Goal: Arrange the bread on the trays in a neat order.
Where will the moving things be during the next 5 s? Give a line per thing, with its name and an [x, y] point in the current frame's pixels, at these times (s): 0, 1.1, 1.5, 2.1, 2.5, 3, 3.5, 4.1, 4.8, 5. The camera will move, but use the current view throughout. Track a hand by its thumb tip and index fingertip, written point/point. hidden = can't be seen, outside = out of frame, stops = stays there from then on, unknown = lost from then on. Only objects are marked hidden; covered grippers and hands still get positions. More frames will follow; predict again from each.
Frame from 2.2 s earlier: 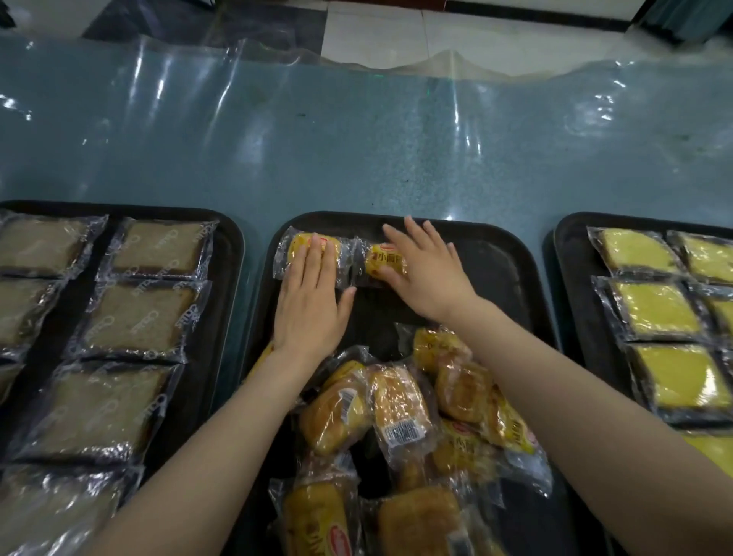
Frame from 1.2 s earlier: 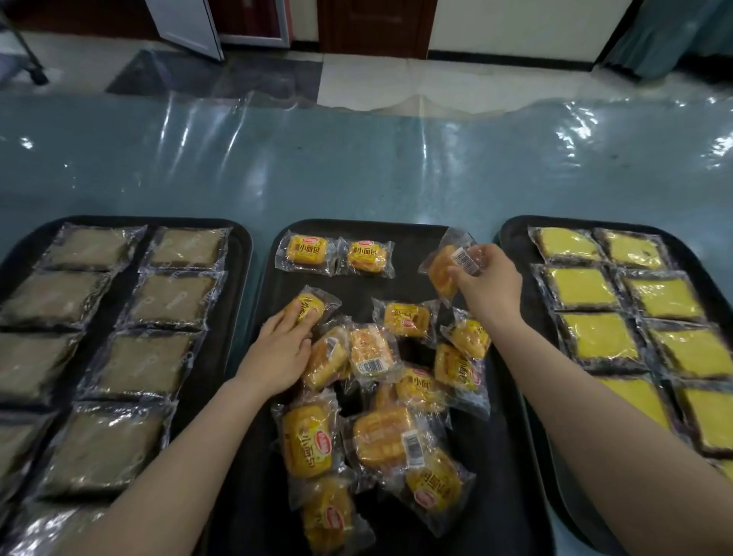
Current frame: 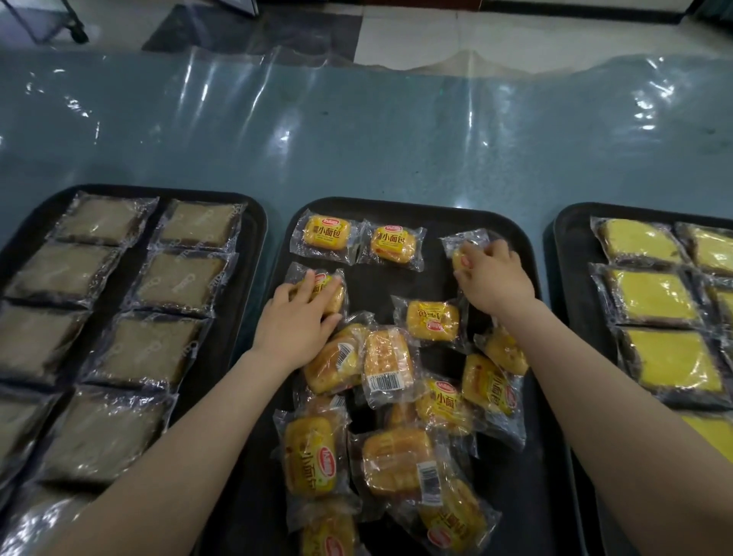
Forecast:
yellow wrapped bread bun: [432, 320] [431, 319] [422, 322] [404, 315] [382, 307] [390, 308] stops
yellow wrapped bread bun: [506, 350] [506, 350] [506, 350] [506, 350] [506, 350] [517, 353] [498, 313] [490, 303] [484, 310] [484, 310]
yellow wrapped bread bun: [387, 361] [387, 361] [386, 375] [350, 378] [349, 374] [360, 390] [347, 379] [334, 367] [354, 391] [354, 391]
left hand: [337, 309]/[336, 270] [351, 293]/[344, 251] [395, 381]/[391, 332] [357, 384]/[343, 336] [356, 382]/[341, 338] [372, 371]/[365, 318] [411, 357]/[405, 312] [410, 353]/[404, 307] [459, 420]/[439, 365] [452, 437]/[438, 376]
right hand: [458, 270]/[467, 240] [436, 312]/[434, 281] [431, 349]/[434, 309] [424, 329]/[402, 297] [398, 332]/[379, 286] [543, 369]/[521, 337] [500, 300]/[513, 295] [476, 343]/[463, 299] [496, 418]/[509, 373] [509, 403]/[495, 349]

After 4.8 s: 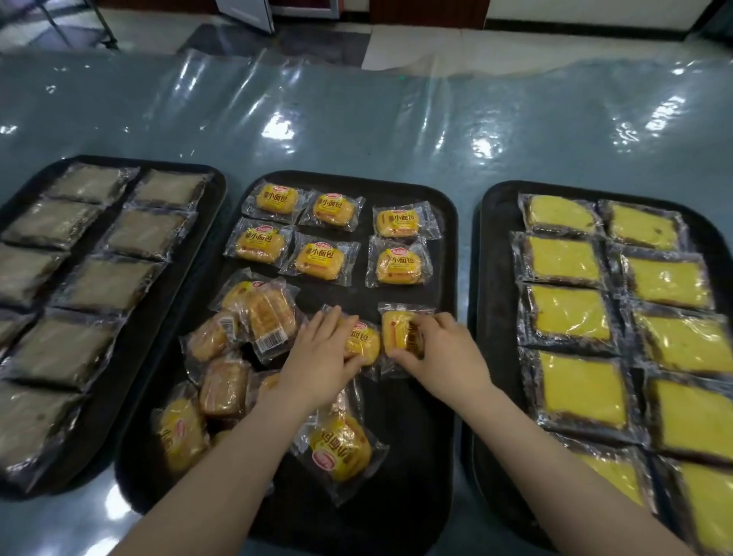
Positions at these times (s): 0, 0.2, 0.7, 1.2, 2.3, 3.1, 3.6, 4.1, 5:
yellow wrapped bread bun: [402, 332] [392, 318] [393, 304] [401, 304] stops
yellow wrapped bread bun: [359, 343] [357, 347] [363, 384] [379, 374] [403, 347] stops
yellow wrapped bread bun: [340, 446] [340, 446] [340, 446] [340, 446] [401, 465] [371, 420] stops
yellow wrapped bread bun: hidden hidden hidden [285, 490] [285, 490] [285, 490] [277, 493] [365, 488] [379, 480]
yellow wrapped bread bun: hidden hidden [321, 349] [322, 352] [309, 365] [309, 365] [309, 365] [309, 365] [316, 352]
yellow wrapped bread bun: [273, 391] [273, 391] [273, 391] hidden [283, 435] [261, 427] [263, 422] [257, 419] [222, 385]
left hand: [364, 352]/[353, 306] [357, 366]/[349, 313] [357, 389]/[353, 339] [331, 387]/[331, 333] [309, 450]/[312, 397] [287, 451]/[287, 397] [291, 443]/[275, 413] [284, 433]/[275, 399] [221, 345]/[229, 349]
right hand: [391, 347]/[414, 315] [412, 341]/[401, 293] [407, 328]/[398, 287] [387, 389]/[379, 355] [400, 464]/[437, 431] [358, 453]/[368, 440] [287, 470]/[321, 462] [361, 487]/[353, 447] [306, 387]/[312, 329]

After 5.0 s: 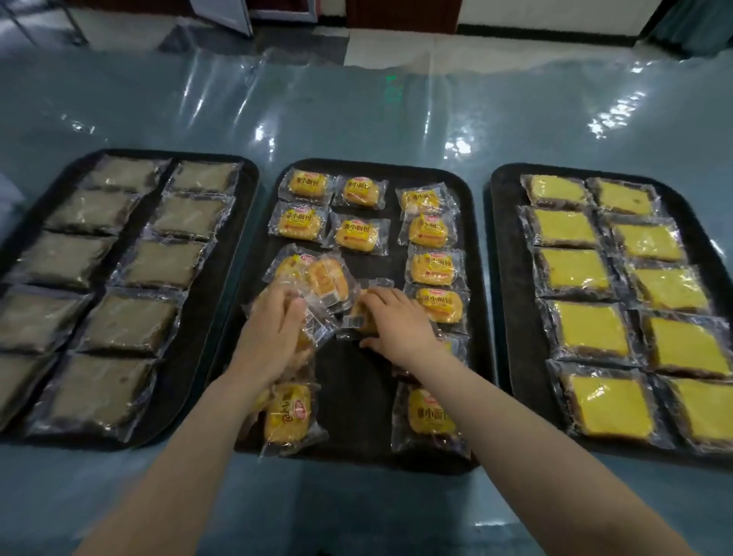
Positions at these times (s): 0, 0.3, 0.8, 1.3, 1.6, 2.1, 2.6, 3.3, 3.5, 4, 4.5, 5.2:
yellow wrapped bread bun: [369, 310] [358, 294] [373, 256] [361, 276] [375, 275] [380, 276] [377, 275] [377, 275] [377, 275] [372, 264] [368, 269] [374, 266]
yellow wrapped bread bun: [307, 330] [324, 327] [348, 322] [369, 318] [369, 318] [369, 318] [362, 301] [347, 305] [355, 319] [365, 311] [366, 313] [354, 311]
left hand: [303, 297]/[308, 301] [332, 316]/[336, 269] [324, 311]/[320, 267] [330, 307]/[321, 252] [381, 295]/[378, 249] [388, 341]/[376, 264] [357, 313]/[367, 279] [325, 290]/[330, 279] [349, 288]/[361, 286] [386, 308]/[382, 252] [390, 311]/[375, 258] [393, 274]/[379, 232]
right hand: [361, 341]/[361, 292] [366, 317]/[345, 286] [382, 254]/[401, 223] [371, 288]/[356, 264] [419, 273]/[411, 257] [425, 298]/[424, 271] [426, 300]/[423, 273] [383, 298]/[387, 277] [396, 314]/[377, 295] [420, 280]/[417, 249] [411, 289]/[418, 254] [418, 255]/[424, 223]

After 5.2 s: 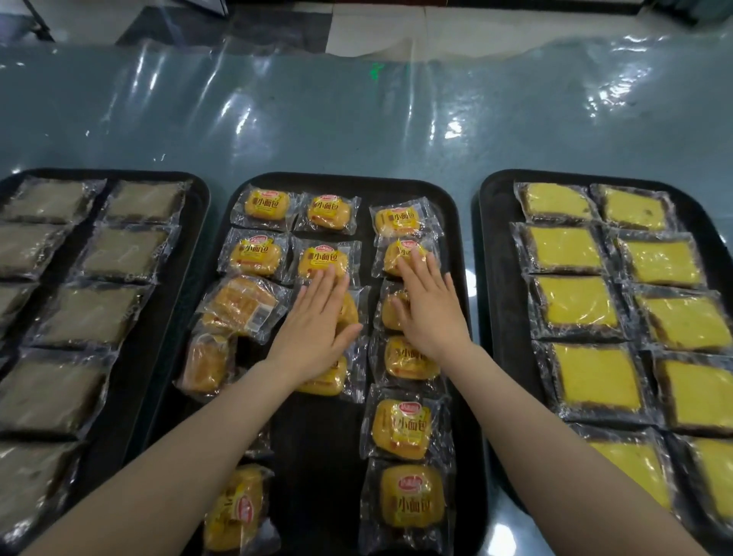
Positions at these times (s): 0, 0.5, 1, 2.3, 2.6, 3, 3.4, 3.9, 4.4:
yellow wrapped bread bun: [323, 263] [338, 253] stops
yellow wrapped bread bun: [170, 481] [170, 481] [170, 481] [262, 488] [274, 467] [271, 451] [259, 463] [243, 478] [243, 478]
yellow wrapped bread bun: [237, 414] [237, 414] [237, 414] [237, 414] [237, 414] [237, 414] [213, 453] [278, 518] [274, 516]
yellow wrapped bread bun: [236, 509] [236, 509] [236, 509] [212, 466] [216, 459] [207, 469] [143, 468] [145, 477] [151, 489]
left hand: [362, 324]/[344, 271] [371, 278]/[357, 239] [337, 301]/[315, 247] [199, 513]/[205, 438] [200, 499]/[204, 427] [199, 505]/[193, 438] [142, 507]/[114, 446] [143, 518]/[117, 459] [147, 536]/[128, 469]
right hand: [392, 295]/[400, 254] [381, 269]/[387, 235] [370, 285]/[376, 249] [301, 452]/[316, 399] [273, 466]/[296, 409] [258, 431]/[292, 396] [229, 447]/[230, 445] outside/[271, 515] [254, 550]/[269, 540]

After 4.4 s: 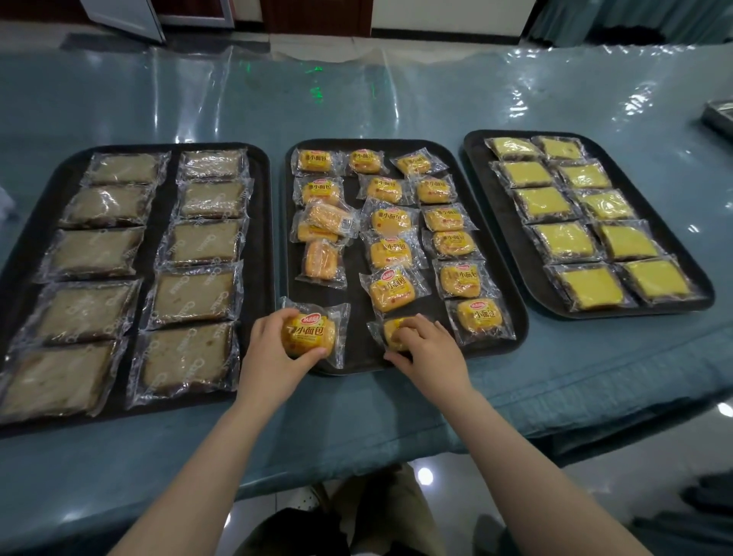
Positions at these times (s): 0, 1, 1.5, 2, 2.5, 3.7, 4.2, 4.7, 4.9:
yellow wrapped bread bun: [400, 334] [407, 333] [409, 330] [399, 329] [402, 329] [417, 332] stops
yellow wrapped bread bun: [309, 332] [311, 326] [306, 323] [304, 322] [310, 311] [343, 319] [353, 327] [346, 338] [346, 338]
yellow wrapped bread bun: [329, 218] [329, 218] [329, 218] [329, 218] [329, 218] [331, 214] [327, 214] [349, 201] [362, 213]
left hand: [324, 350]/[299, 311] [327, 342]/[300, 302] [321, 338]/[295, 299] [319, 336]/[293, 298] [324, 326]/[297, 288] [337, 313]/[327, 303] [367, 323]/[331, 282] [346, 287]/[324, 240] [335, 277]/[316, 237]
right hand: [391, 358]/[401, 348] [408, 338]/[413, 333] [408, 335]/[406, 313] [396, 336]/[395, 309] [397, 316]/[402, 283] [350, 233]/[343, 219] [342, 229]/[327, 210] [366, 201]/[363, 197] [379, 207]/[372, 209]

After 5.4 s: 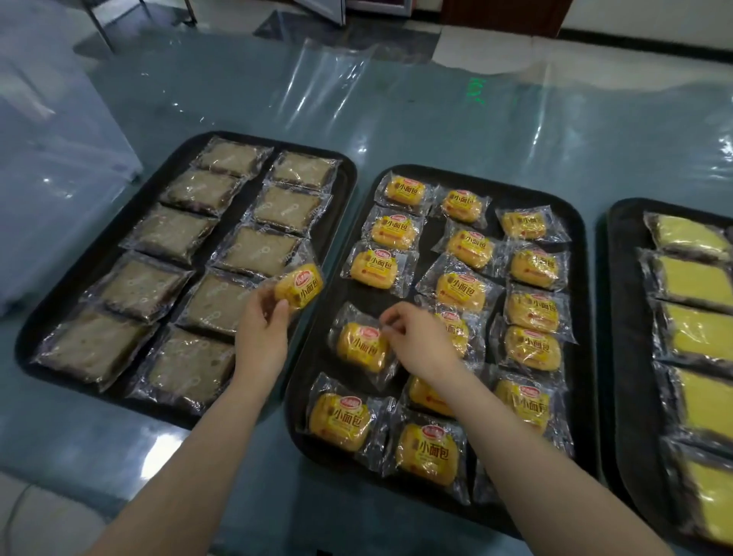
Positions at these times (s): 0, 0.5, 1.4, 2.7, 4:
yellow wrapped bread bun: [297, 287] [307, 304] [377, 316] [375, 322] [375, 322]
yellow wrapped bread bun: [374, 268] [372, 268] [377, 267] [392, 269] [393, 277]
left hand: [284, 299]/[284, 285] [273, 307]/[280, 290] [407, 327]/[393, 277] [421, 277]/[400, 235] [425, 231]/[412, 196]
right hand: [383, 325]/[378, 318] [381, 281]/[381, 250] [431, 304]/[435, 273] [455, 274]/[461, 248] [447, 221]/[461, 200]

